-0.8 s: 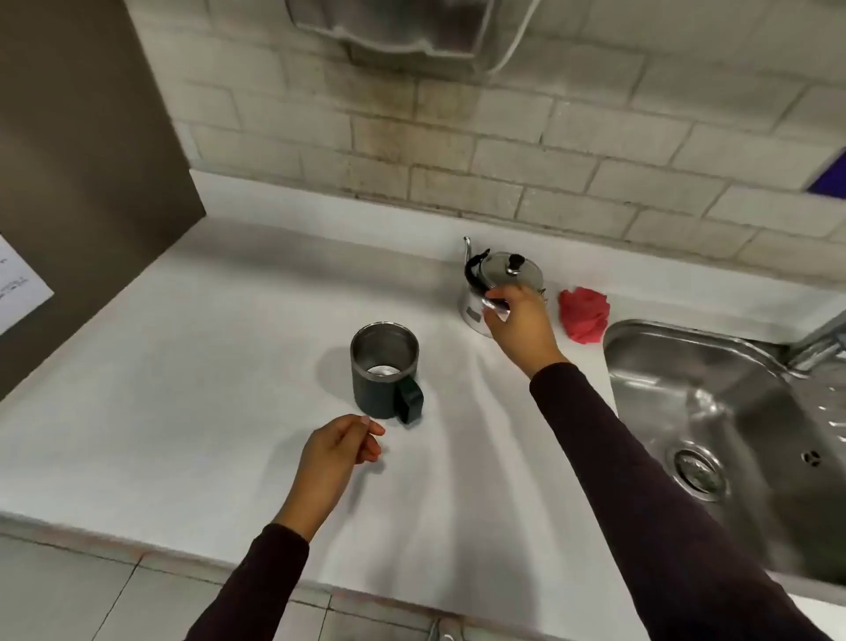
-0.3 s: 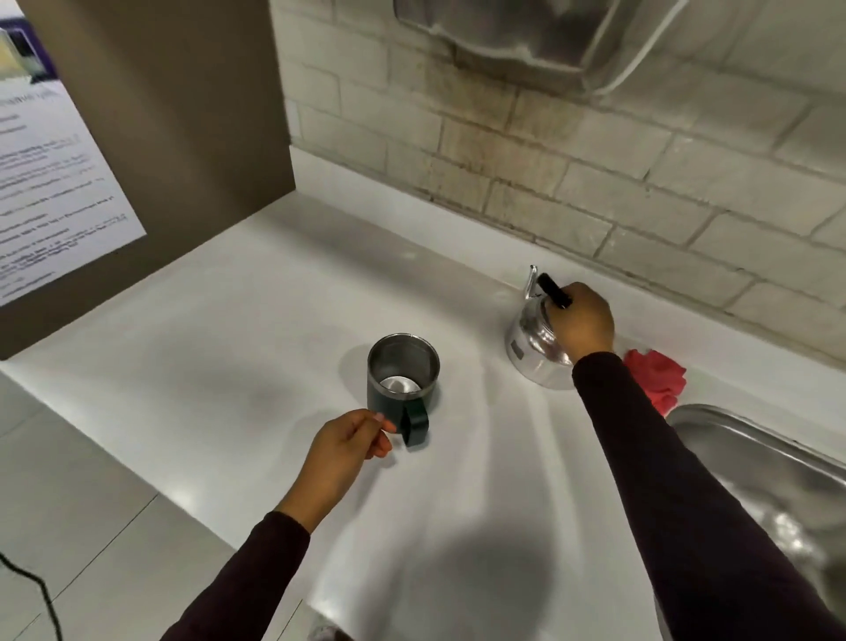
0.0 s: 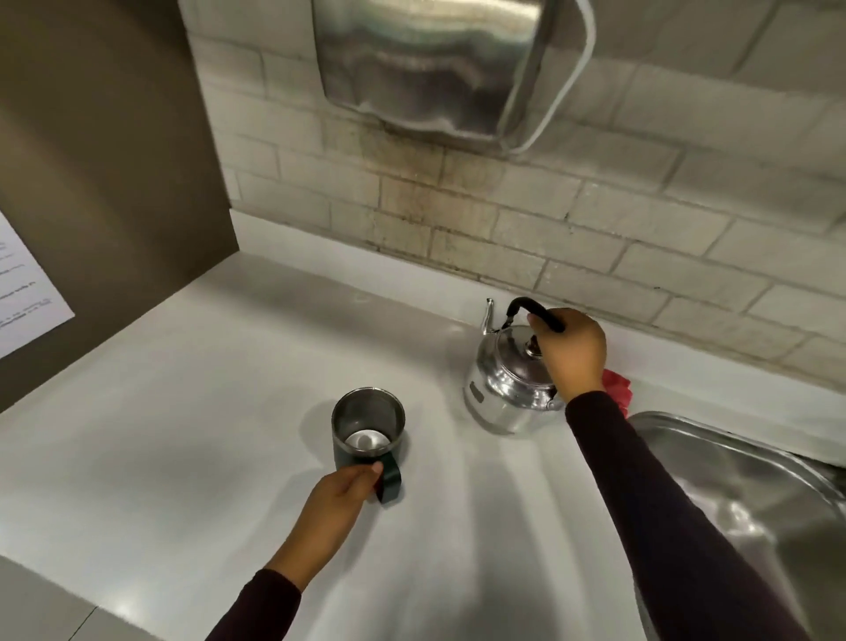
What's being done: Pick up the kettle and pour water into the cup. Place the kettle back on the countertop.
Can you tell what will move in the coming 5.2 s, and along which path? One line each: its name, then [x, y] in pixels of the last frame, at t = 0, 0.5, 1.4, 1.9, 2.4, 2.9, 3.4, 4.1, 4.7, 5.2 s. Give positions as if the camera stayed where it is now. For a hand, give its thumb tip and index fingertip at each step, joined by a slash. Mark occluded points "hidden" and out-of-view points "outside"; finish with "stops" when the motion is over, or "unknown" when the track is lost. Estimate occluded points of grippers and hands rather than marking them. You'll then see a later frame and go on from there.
silver kettle with black handle: [516, 378] [527, 454] [537, 457] [529, 454] [531, 453] [529, 452] [527, 447] [537, 512] [534, 404] [525, 376]
left hand: [376, 462]/[391, 481] [390, 468]/[412, 485] [392, 468]/[411, 489] [390, 468]/[410, 485] [391, 467]/[411, 484] [392, 468]/[411, 490] [391, 467]/[410, 492] [368, 460]/[378, 491] [398, 465]/[411, 500] [439, 436]/[457, 469]
right hand: [536, 318]/[539, 342] [491, 368]/[497, 347] [424, 373]/[429, 356] [407, 371]/[414, 350] [401, 369]/[409, 348] [396, 367]/[401, 344] [393, 365]/[398, 342] [532, 415]/[546, 404] [554, 342]/[569, 349] [530, 339]/[536, 336]

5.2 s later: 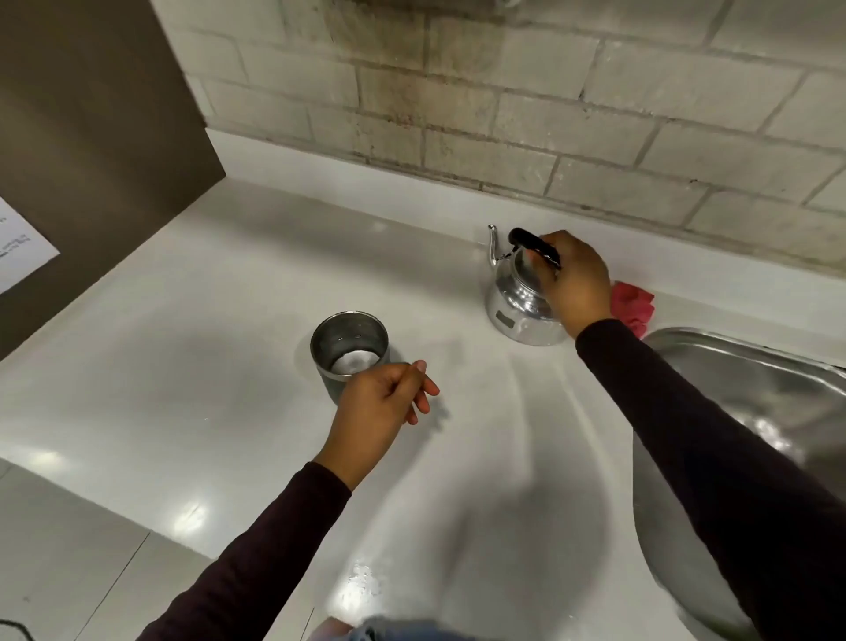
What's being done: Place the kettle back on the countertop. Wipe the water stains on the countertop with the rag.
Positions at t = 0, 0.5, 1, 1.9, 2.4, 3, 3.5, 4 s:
dark green metal mug: [350, 354] [350, 354] [350, 354] [344, 348] [295, 345] [282, 335] [343, 361] [347, 362]
red rag: [632, 307] [632, 307] [587, 362] [457, 362] [445, 352] [351, 446] [421, 406] [446, 422]
left hand: [418, 358]/[438, 391] [440, 373]/[459, 408] [361, 386]/[382, 418] [356, 369]/[347, 404] [304, 372]/[292, 412] [289, 365]/[277, 407] [351, 393]/[337, 429] [348, 381]/[343, 423]
right hand: [532, 251]/[540, 248] [611, 291]/[618, 268] [553, 398]/[566, 374] [457, 367]/[441, 344] [444, 368]/[435, 345] [371, 484]/[353, 462] [414, 439]/[414, 393] [434, 452]/[444, 410]

